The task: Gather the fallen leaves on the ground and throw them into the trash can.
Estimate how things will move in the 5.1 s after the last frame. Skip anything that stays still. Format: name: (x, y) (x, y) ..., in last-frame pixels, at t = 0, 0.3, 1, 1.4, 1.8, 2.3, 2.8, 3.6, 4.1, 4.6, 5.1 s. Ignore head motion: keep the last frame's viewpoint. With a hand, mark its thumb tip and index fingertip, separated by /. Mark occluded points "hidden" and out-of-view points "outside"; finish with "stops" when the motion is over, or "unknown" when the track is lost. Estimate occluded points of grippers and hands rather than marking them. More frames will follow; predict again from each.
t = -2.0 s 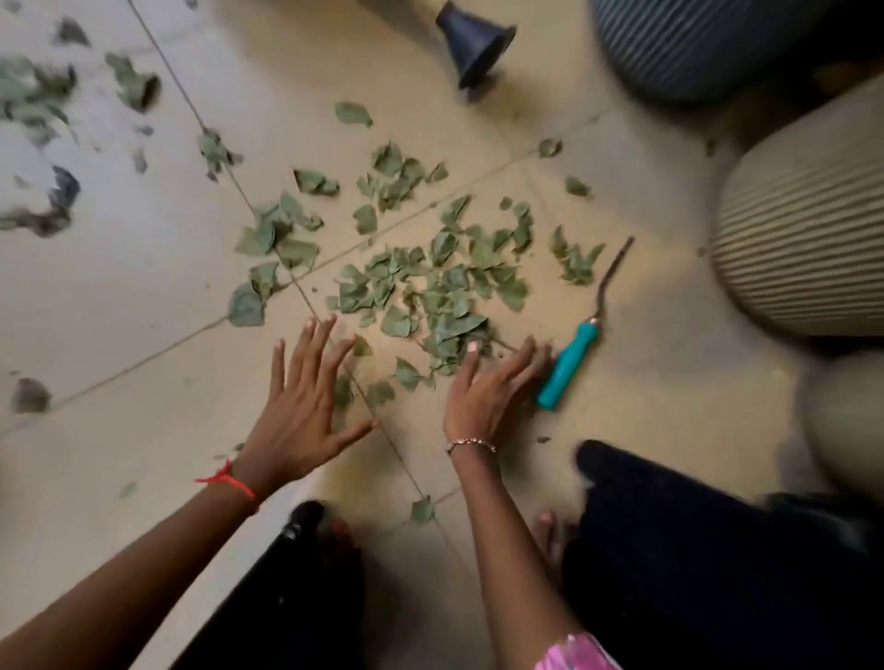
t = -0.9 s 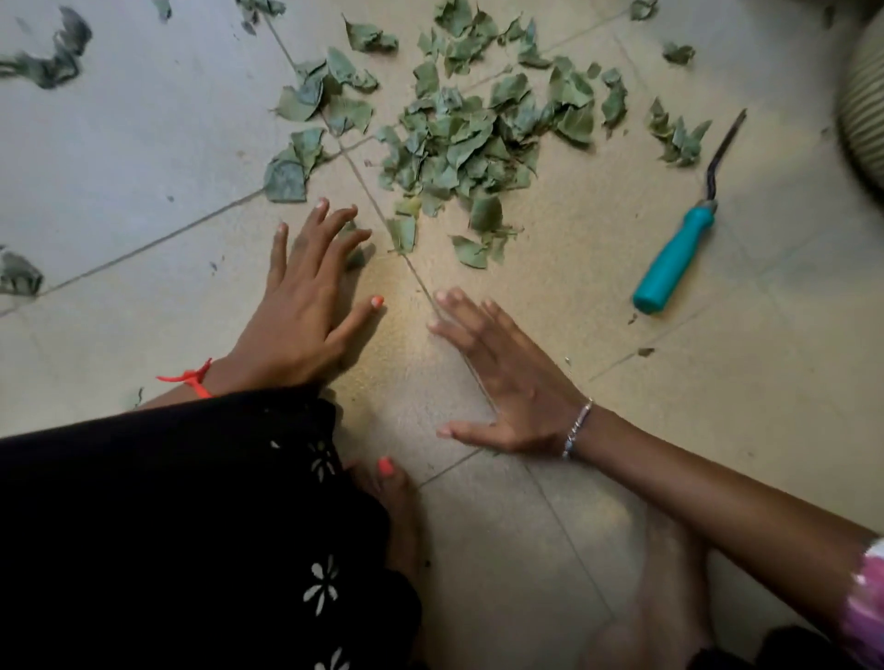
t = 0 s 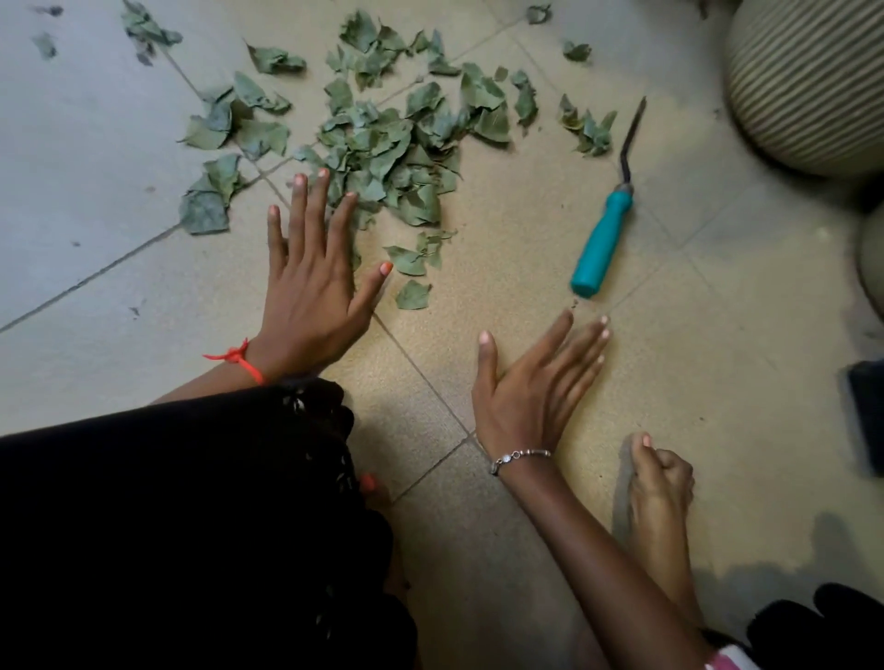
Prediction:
bunch of dry green leaves: (387, 152) (388, 146) (404, 143) (402, 142) (401, 152) (347, 173) (339, 192) (325, 191) (339, 169) (334, 178) (323, 142)
left hand: (387, 257)/(347, 191) (381, 247)/(342, 181) (379, 139)/(343, 84) (367, 128)/(327, 76) (366, 128)/(324, 80) (262, 52)/(234, 26) (193, 41)/outside (217, 134)/(210, 106) (214, 132)/(207, 97) (265, 125)/(241, 88) (305, 108)/(327, 106)
right hand: (490, 332)/(570, 315) (412, 300)/(499, 266) (508, 88)/(537, 85) (527, 7)/outside (486, 1)/outside (322, 37)/outside (230, 35)/(215, 18) (284, 77)/(266, 73) (260, 256)/(270, 158) (382, 165)/(429, 128) (313, 123)/(313, 119)

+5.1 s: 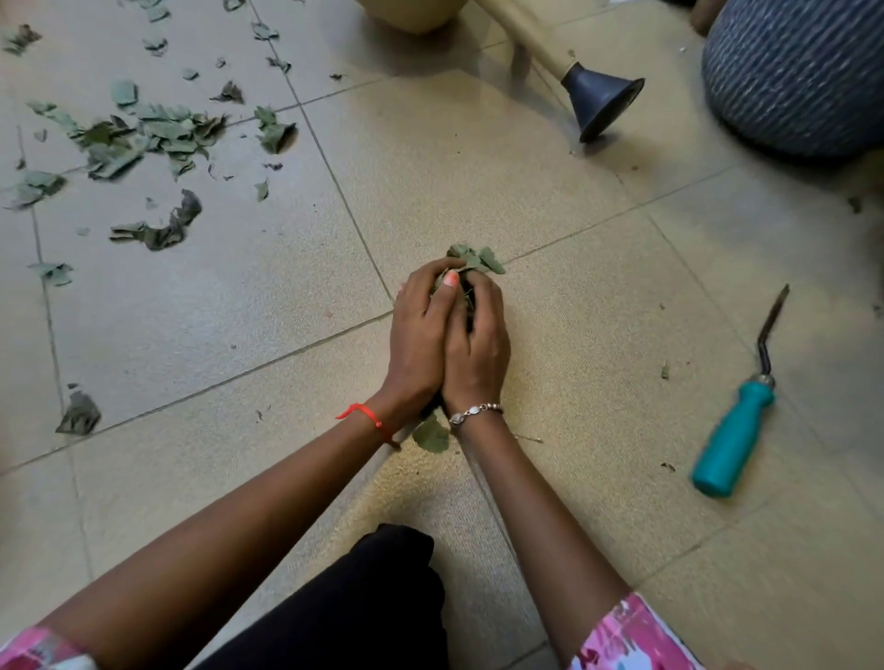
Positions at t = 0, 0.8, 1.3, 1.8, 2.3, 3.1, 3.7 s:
bunch of dry green leaves: (460, 297) (373, 282) (381, 307) (359, 320) (378, 335) (345, 299) (382, 318)
left hand: (454, 274)/(469, 267) (395, 281)/(383, 263) (376, 279)/(370, 260) (347, 304)/(351, 284) (365, 315)/(378, 298) (357, 298)/(372, 288) (374, 294)/(381, 276)
right hand: (457, 286)/(452, 272) (371, 269)/(393, 228) (627, 313)/(672, 307) (413, 275)/(409, 244) (372, 446)/(427, 316) (361, 286)/(367, 269) (401, 285)/(382, 263)

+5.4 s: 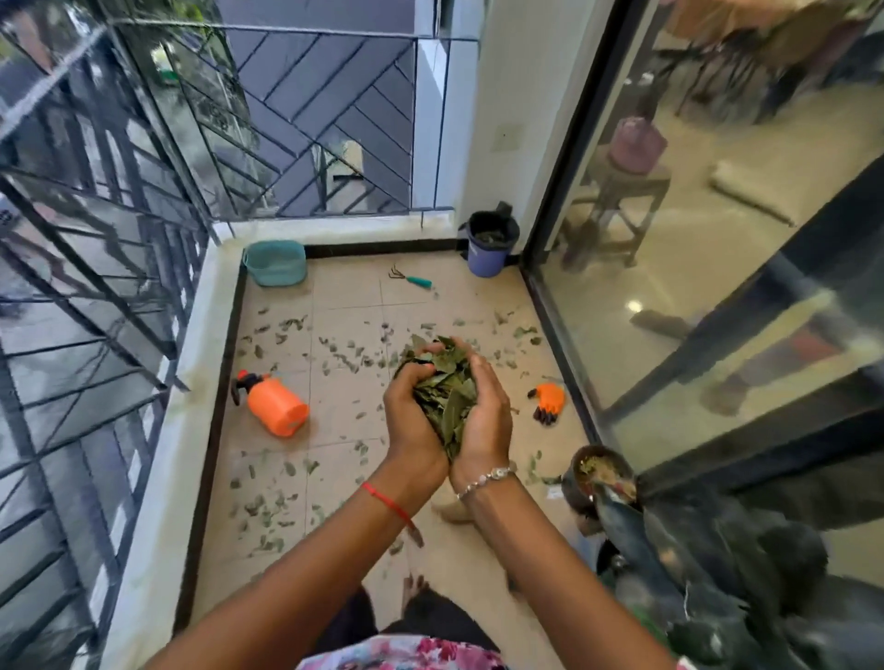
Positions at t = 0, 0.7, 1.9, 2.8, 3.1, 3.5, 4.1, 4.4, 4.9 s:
bunch of dry green leaves: (445, 391) (398, 133) (499, 178) (488, 167) (499, 138) hidden hidden hidden hidden
left hand: (439, 367)/(453, 351) (400, 140)/(404, 113) (498, 175)/(496, 174) (484, 161)/(485, 166) (452, 123)/(447, 121) (449, 129)/(430, 121) (467, 200)/(444, 210) (453, 243)/(429, 259) (415, 334)/(397, 367)
right hand: (464, 364)/(450, 343) (423, 146)/(413, 129) (502, 175)/(496, 177) (484, 172)/(486, 176) (463, 126)/(459, 132) (451, 114)/(438, 118) (468, 186)/(437, 190) (439, 228)/(408, 234) (389, 323)/(360, 344)

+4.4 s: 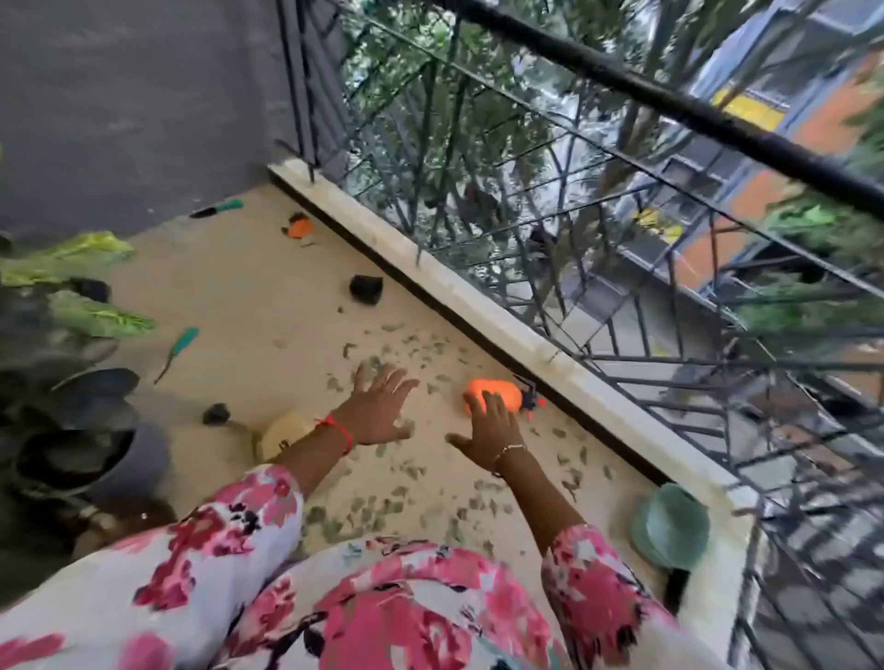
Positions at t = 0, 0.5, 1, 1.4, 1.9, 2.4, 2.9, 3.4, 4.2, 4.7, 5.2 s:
left hand: (415, 427)/(415, 372) (367, 307)/(358, 273) (350, 202)/(336, 185) (318, 161)/(311, 147) (259, 119)/(256, 109) (261, 88)/(262, 79) (294, 99)/(321, 98) (264, 137)/(296, 150) (309, 280)/(329, 294) (339, 326)/(358, 321) (361, 341)/(379, 343)
right hand: (448, 432)/(467, 389) (396, 304)/(403, 283) (372, 187)/(376, 186) (331, 150)/(336, 154) (275, 113)/(282, 120) (270, 75)/(282, 78) (299, 97)/(325, 106) (267, 151)/(281, 171) (316, 306)/(325, 326) (346, 353)/(339, 374) (355, 360)/(356, 372)

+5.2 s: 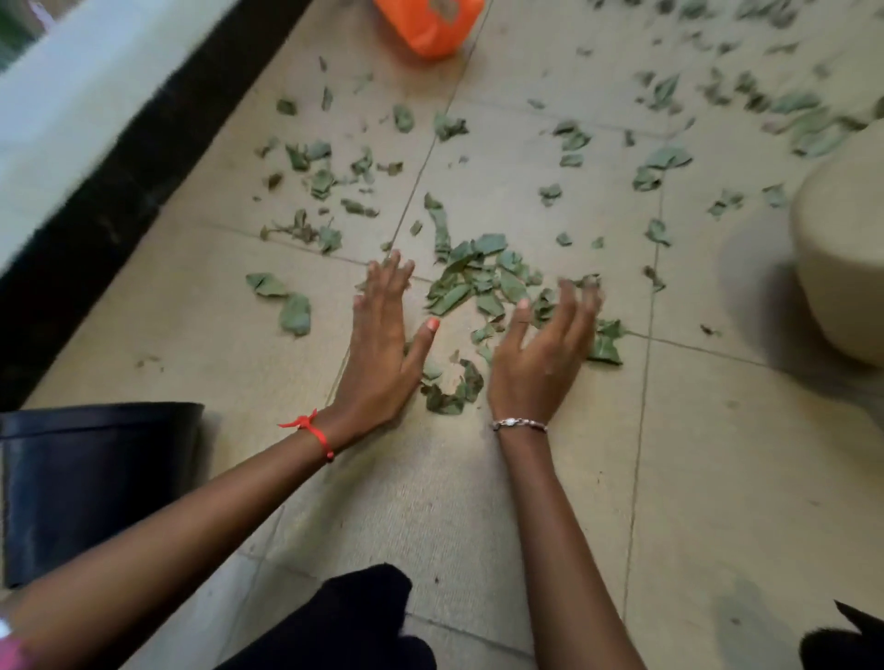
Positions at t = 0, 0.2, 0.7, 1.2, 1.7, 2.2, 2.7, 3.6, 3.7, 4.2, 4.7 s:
bunch of dry green leaves: (477, 283) (477, 283) (449, 297) (420, 287) (429, 305) (427, 302) (430, 313) (429, 316) (433, 316) (438, 317) (427, 303)
left hand: (436, 316)/(407, 256) (402, 302)/(360, 258) (381, 284)/(346, 240) (374, 217)/(332, 179) (326, 153)/(300, 135) (279, 85)/(265, 84) (342, 75)/(328, 53) (390, 106)/(378, 82) (388, 105)/(369, 75) (373, 101)/(373, 92) (363, 127)/(382, 148)
right hand: (527, 295)/(559, 276) (584, 287)/(632, 273) (490, 269)/(517, 248) (416, 218)/(435, 188) (385, 178)/(409, 146) (386, 167)/(411, 142) (387, 176)/(410, 150) (424, 113)/(438, 91) (409, 106)/(426, 80) (378, 110)/(373, 87) (395, 153)/(382, 140)

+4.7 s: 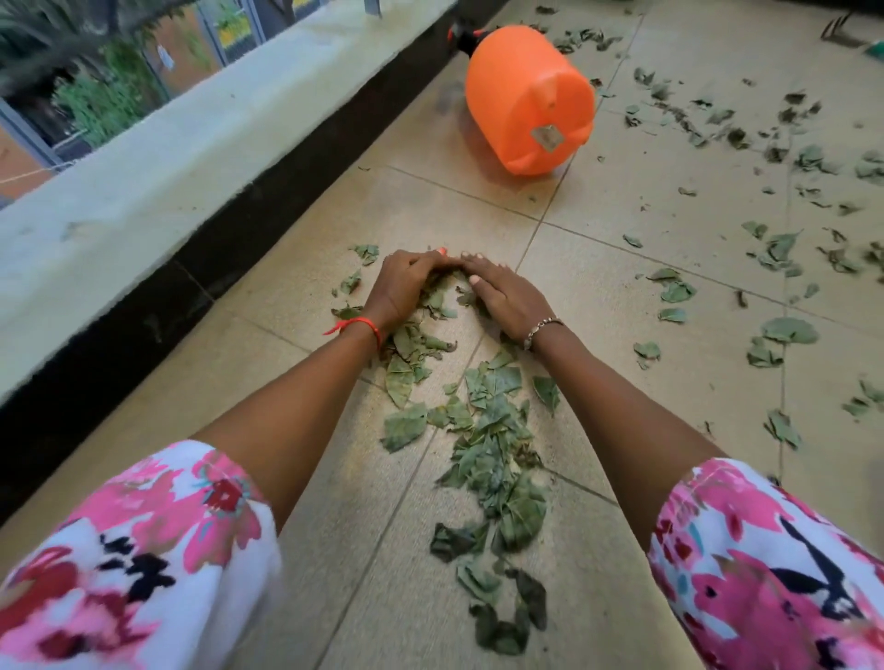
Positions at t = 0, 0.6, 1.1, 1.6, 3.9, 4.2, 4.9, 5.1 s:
bunch of dry green leaves: (481, 442) (478, 424) (475, 462) (483, 485) (396, 483) (395, 484) (418, 521) (426, 497)
left hand: (446, 253)/(460, 270) (421, 278)/(419, 268) (424, 348)/(461, 373) (456, 422)/(461, 390) unknown
right hand: (474, 277)/(460, 259) (464, 320)/(452, 289) (483, 365)/(471, 387) (438, 589)/(512, 464) (377, 385)/(382, 347) (426, 378)/(399, 381) (383, 594)/(462, 460) (423, 523)/(456, 450)

